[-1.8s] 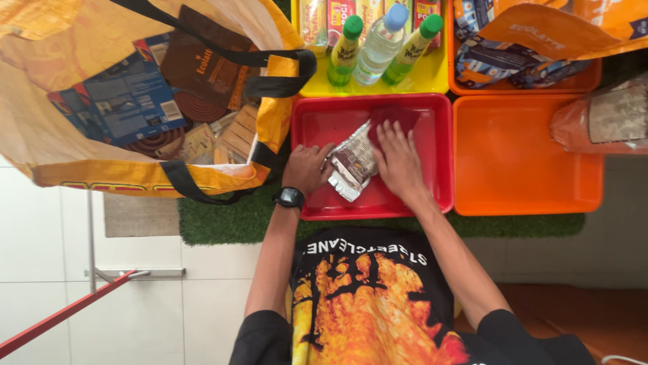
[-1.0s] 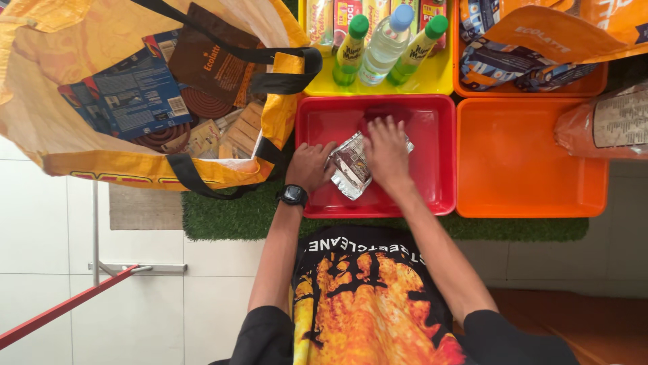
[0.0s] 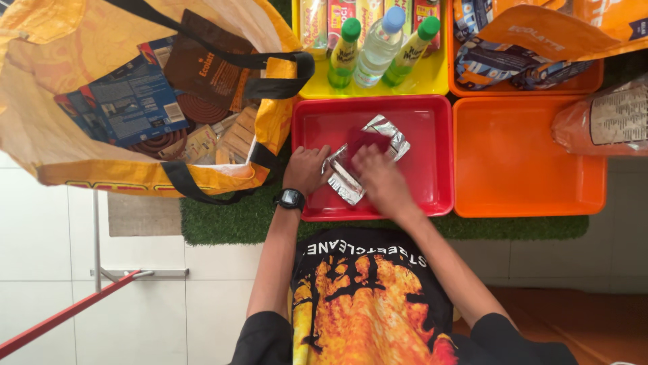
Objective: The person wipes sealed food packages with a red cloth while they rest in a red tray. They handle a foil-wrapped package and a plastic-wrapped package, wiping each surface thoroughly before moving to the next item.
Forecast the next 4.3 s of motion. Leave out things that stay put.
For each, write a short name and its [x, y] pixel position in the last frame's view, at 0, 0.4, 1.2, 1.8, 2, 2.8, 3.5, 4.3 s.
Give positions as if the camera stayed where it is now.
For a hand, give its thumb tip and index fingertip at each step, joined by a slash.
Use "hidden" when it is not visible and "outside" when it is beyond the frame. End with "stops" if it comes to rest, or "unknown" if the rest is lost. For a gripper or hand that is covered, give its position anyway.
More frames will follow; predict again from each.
dark red cloth: [369, 145] [358, 155] [372, 160] [359, 168] [401, 128] [360, 182] [367, 179] [349, 152]
silver foil pouch: [367, 155] [368, 149] [367, 153] [370, 148] [361, 152] [369, 144] stops
right hand: [365, 174]/[358, 153] [350, 191]/[348, 170] [358, 197]/[360, 170] [347, 211]/[350, 180] [377, 163]/[389, 137] [350, 218]/[352, 193] [361, 215]/[360, 189] [338, 191]/[343, 159]

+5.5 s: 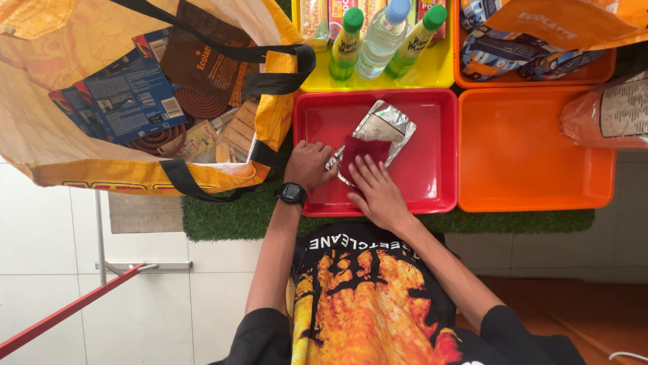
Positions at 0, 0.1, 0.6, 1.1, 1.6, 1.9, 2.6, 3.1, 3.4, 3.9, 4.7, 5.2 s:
dark red cloth: [364, 154] [370, 152] [367, 157] [378, 135] [390, 109] [351, 144] [362, 147] [387, 150] [401, 136] [382, 163] [382, 172] [392, 167]
silver foil pouch: [377, 137] [376, 138] [374, 137] [371, 142] [360, 154] [377, 138] [377, 136] [371, 140] [365, 145] [373, 137] [373, 139] [387, 138]
left hand: [335, 163]/[326, 156] [335, 163]/[325, 155] [334, 163]/[324, 156] [334, 162]/[324, 156] [335, 163]/[325, 157] [333, 168]/[325, 156] [333, 162]/[324, 156] [334, 159]/[324, 154] [334, 160]/[324, 154] [334, 159]/[325, 155] [338, 157]/[326, 153] [364, 156]/[355, 162]
right hand: [352, 193]/[356, 162] [359, 188]/[360, 160] [354, 197]/[355, 170] [354, 177]/[358, 148] [364, 135]/[372, 113] [342, 176]/[344, 153] [351, 183]/[353, 156] [358, 190]/[373, 158] [374, 162]/[393, 136] [354, 195]/[374, 165] [359, 202]/[374, 174] [419, 183]/[416, 175]

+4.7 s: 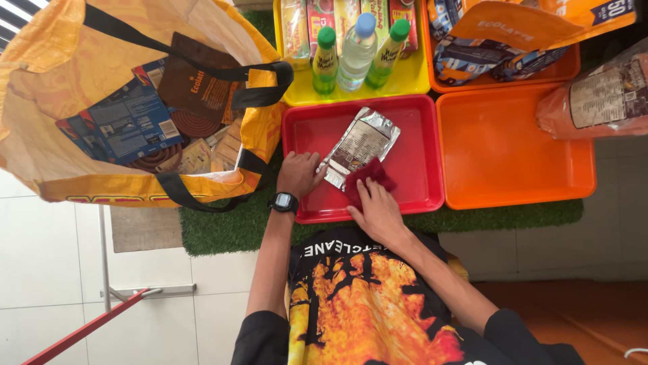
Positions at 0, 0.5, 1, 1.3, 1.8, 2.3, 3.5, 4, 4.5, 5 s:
dark red cloth: [369, 176] [378, 172] [387, 167] [393, 164] [395, 163] [473, 155] [554, 145] [452, 151] [368, 161] [309, 178]
silver foil pouch: [359, 147] [373, 145] [394, 143] [375, 137] [376, 133] [496, 113] [585, 100] [569, 126] stops
left hand: [326, 166]/[315, 163] [351, 163]/[343, 170] [379, 113]/[386, 107] [339, 110]/[359, 105] [356, 107]/[360, 112] [489, 81]/[492, 64] [568, 98]/[560, 69] [470, 128]/[464, 126] [370, 148]/[362, 146] [303, 183]/[310, 160]
right hand: [350, 208]/[361, 179] [405, 184]/[402, 177] [405, 159]/[420, 136] [380, 163]/[387, 156] [383, 159]/[388, 155] [488, 142]/[491, 143] [572, 137]/[580, 139] [456, 140]/[459, 136] [371, 170]/[377, 155] [333, 152]/[328, 136]

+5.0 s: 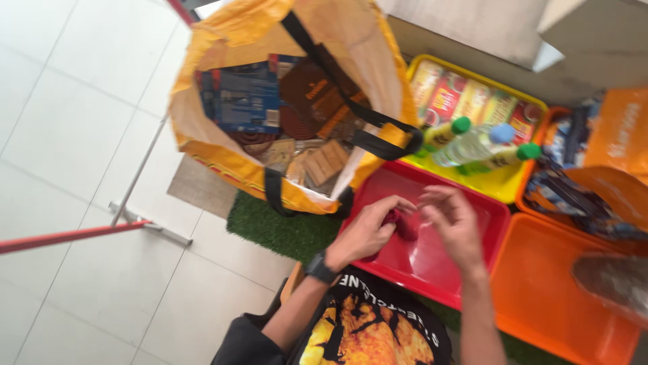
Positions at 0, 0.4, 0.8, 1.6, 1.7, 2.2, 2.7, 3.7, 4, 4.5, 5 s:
dark red cloth: [401, 222] [314, 129] [309, 144] [301, 165] [303, 167] [342, 169] [382, 230] [414, 199] [395, 187] [423, 270] [409, 279]
orange and brown Ecolatte pouch: [319, 93] [319, 93] [326, 128] [328, 116] [326, 109] [419, 167] [431, 249] [418, 234] [416, 235] [420, 240] [420, 240]
left hand: [391, 223]/[410, 208] [316, 139]/[316, 123] [316, 182]/[314, 156] [296, 112]/[303, 108] [296, 109]/[298, 105] [374, 160]/[368, 133] [400, 230]/[392, 217] [433, 150]/[426, 166] [383, 140]/[393, 120] [424, 262]/[427, 244] [421, 254]/[411, 252]
right hand: [427, 209]/[428, 193] [332, 149]/[329, 136] [354, 180]/[341, 141] [355, 119]/[349, 113] [359, 114]/[354, 117] [473, 203]/[457, 184] [461, 272]/[454, 261] [447, 251]/[464, 249] [446, 252]/[463, 250] [445, 270]/[446, 258] [460, 271]/[449, 269]

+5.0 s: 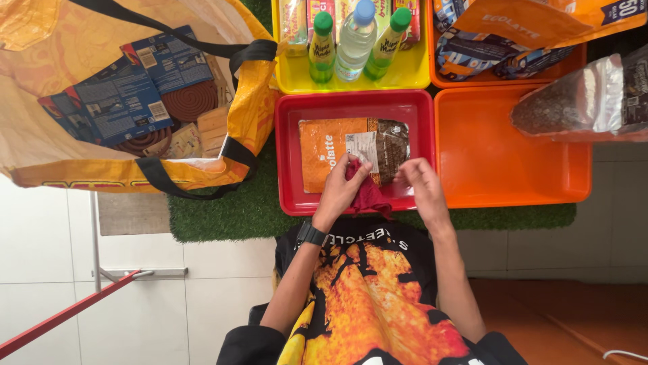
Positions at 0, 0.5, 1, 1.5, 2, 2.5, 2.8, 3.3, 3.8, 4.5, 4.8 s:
dark red cloth: [367, 193] [373, 187] [386, 175] [391, 136] [395, 122] [384, 143] [392, 124] [385, 140] [381, 122] [353, 126] [350, 146]
left hand: [367, 165]/[360, 168] [365, 167]/[367, 167] [369, 167]/[359, 179] [347, 159]/[342, 130] [358, 180]/[344, 133] [353, 186]/[347, 122] [341, 181]/[352, 116] [332, 183]/[346, 120] [316, 180]/[329, 126] [320, 182]/[323, 128] [320, 185]/[325, 129]
right hand: [408, 164]/[399, 167] [411, 161]/[390, 159] [405, 150]/[405, 145] [372, 160]/[378, 135] [375, 129]/[382, 110] [369, 172]/[371, 144] [376, 123]/[383, 104] [371, 172]/[374, 144] [367, 153]/[371, 127] [341, 156]/[343, 131] [343, 174]/[342, 149]

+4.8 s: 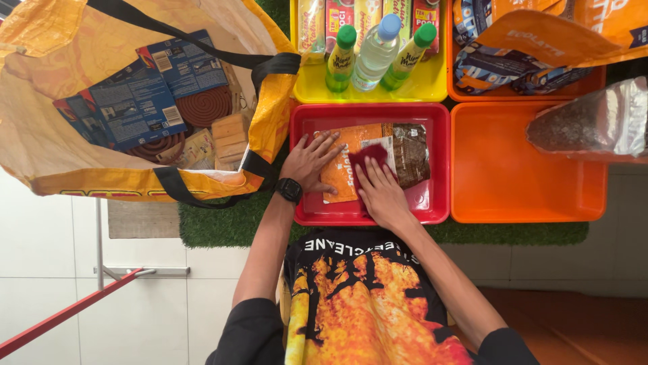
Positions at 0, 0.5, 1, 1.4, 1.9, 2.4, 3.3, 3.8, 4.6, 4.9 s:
dark red cloth: [369, 161] [368, 152] [357, 129] [361, 159] [350, 130] [351, 160] [352, 131] [353, 169] [357, 158] [348, 137]
orange and brown Ecolatte pouch: [372, 160] [383, 162] [385, 158] [386, 157] [389, 153] [388, 155] [387, 155] [390, 156] [386, 157] [384, 159]
left hand: [335, 199]/[344, 143] [339, 195]/[337, 137] [331, 191]/[337, 131] [337, 193]/[323, 132] [329, 189]/[326, 129] [330, 192]/[323, 131] [326, 197]/[319, 133] [330, 191]/[324, 131] stops
right hand: [359, 190]/[360, 164] [357, 184]/[358, 156] [342, 164]/[345, 135] [352, 191]/[348, 164] [333, 159]/[333, 129] [339, 196]/[337, 164] [337, 169]/[334, 138] [348, 203]/[338, 178] [346, 188]/[343, 160] [335, 163]/[335, 134]

